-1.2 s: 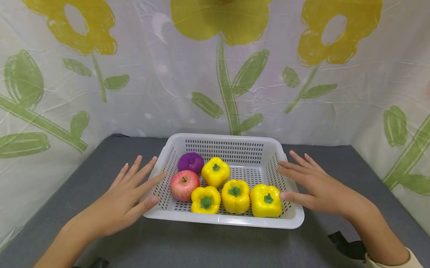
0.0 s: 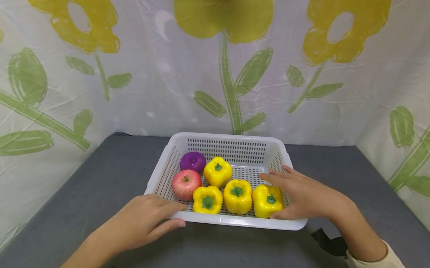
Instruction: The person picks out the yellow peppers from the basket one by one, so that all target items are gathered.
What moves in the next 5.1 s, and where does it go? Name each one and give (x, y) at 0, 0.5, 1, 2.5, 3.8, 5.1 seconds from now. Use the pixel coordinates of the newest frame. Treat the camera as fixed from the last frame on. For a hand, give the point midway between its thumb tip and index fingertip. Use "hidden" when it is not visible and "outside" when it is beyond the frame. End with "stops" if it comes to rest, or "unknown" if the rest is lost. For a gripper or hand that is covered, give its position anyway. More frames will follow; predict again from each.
yellow bell pepper: (268, 201) (268, 201) (268, 200) (273, 184) (281, 177) (299, 163)
left hand: (182, 216) (182, 217) (181, 219) (180, 219) (171, 216) (170, 216)
right hand: (261, 196) (257, 201) (258, 200) (262, 182) (270, 174) (289, 162)

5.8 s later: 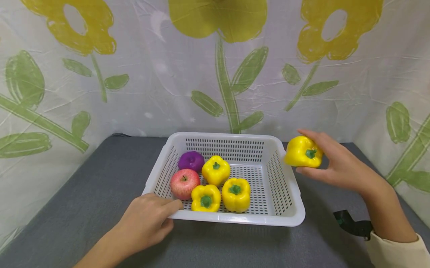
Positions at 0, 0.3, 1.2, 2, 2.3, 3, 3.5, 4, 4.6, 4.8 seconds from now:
yellow bell pepper: (304, 152) (307, 150) (303, 157) (302, 165) (303, 166) (303, 161) stops
right hand: (295, 152) (298, 149) (296, 157) (294, 161) (294, 161) (290, 155) (271, 143) (247, 141) (226, 153) (224, 157)

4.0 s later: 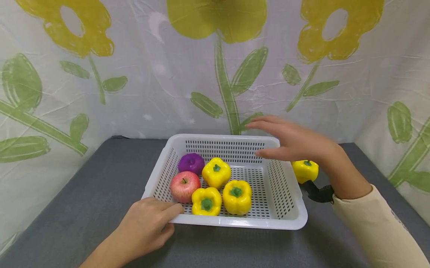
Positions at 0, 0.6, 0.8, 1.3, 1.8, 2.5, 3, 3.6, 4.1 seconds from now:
yellow bell pepper: (216, 173) (216, 173) (216, 173) (216, 173) (215, 173) (214, 174) (218, 175) (222, 167) (230, 160)
right hand: (248, 143) (227, 155) (224, 159) (214, 167) (213, 174) (209, 178) (211, 179) (215, 170) (223, 162)

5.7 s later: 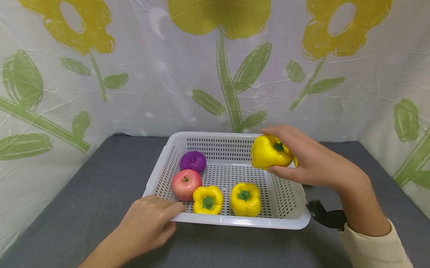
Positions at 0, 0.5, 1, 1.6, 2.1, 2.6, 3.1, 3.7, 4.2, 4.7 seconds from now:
yellow bell pepper: (271, 152) (284, 152) (297, 146) (316, 141) (331, 140) (342, 145) (344, 159) (341, 165) (336, 168) (329, 169)
right hand: (262, 152) (274, 152) (287, 147) (305, 141) (322, 138) (332, 141) (335, 153) (330, 161) (330, 166) (322, 164)

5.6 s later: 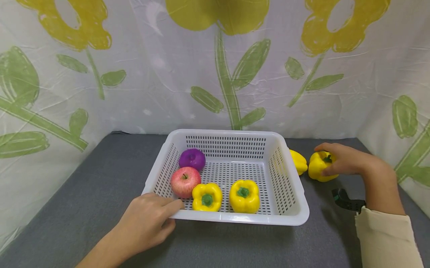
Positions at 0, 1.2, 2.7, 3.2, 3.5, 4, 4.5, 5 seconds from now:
right hand: (313, 162) (304, 151) (256, 179) (230, 189) (216, 197) (206, 204) (202, 206) (203, 208)

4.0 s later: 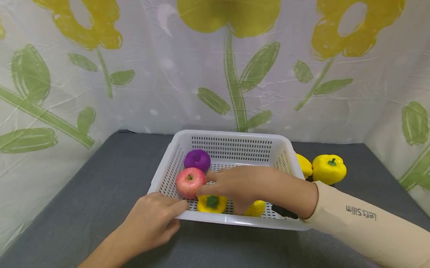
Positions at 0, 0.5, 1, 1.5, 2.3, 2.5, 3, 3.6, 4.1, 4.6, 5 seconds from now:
yellow bell pepper: (212, 202) (211, 202) (212, 202) (213, 202) (224, 193) (231, 189) (251, 185) (275, 183) (294, 185) (306, 185) (315, 183)
right hand: (211, 206) (207, 207) (208, 209) (209, 210) (219, 201) (224, 198) (243, 194) (264, 191) (283, 190) (292, 191) (300, 187)

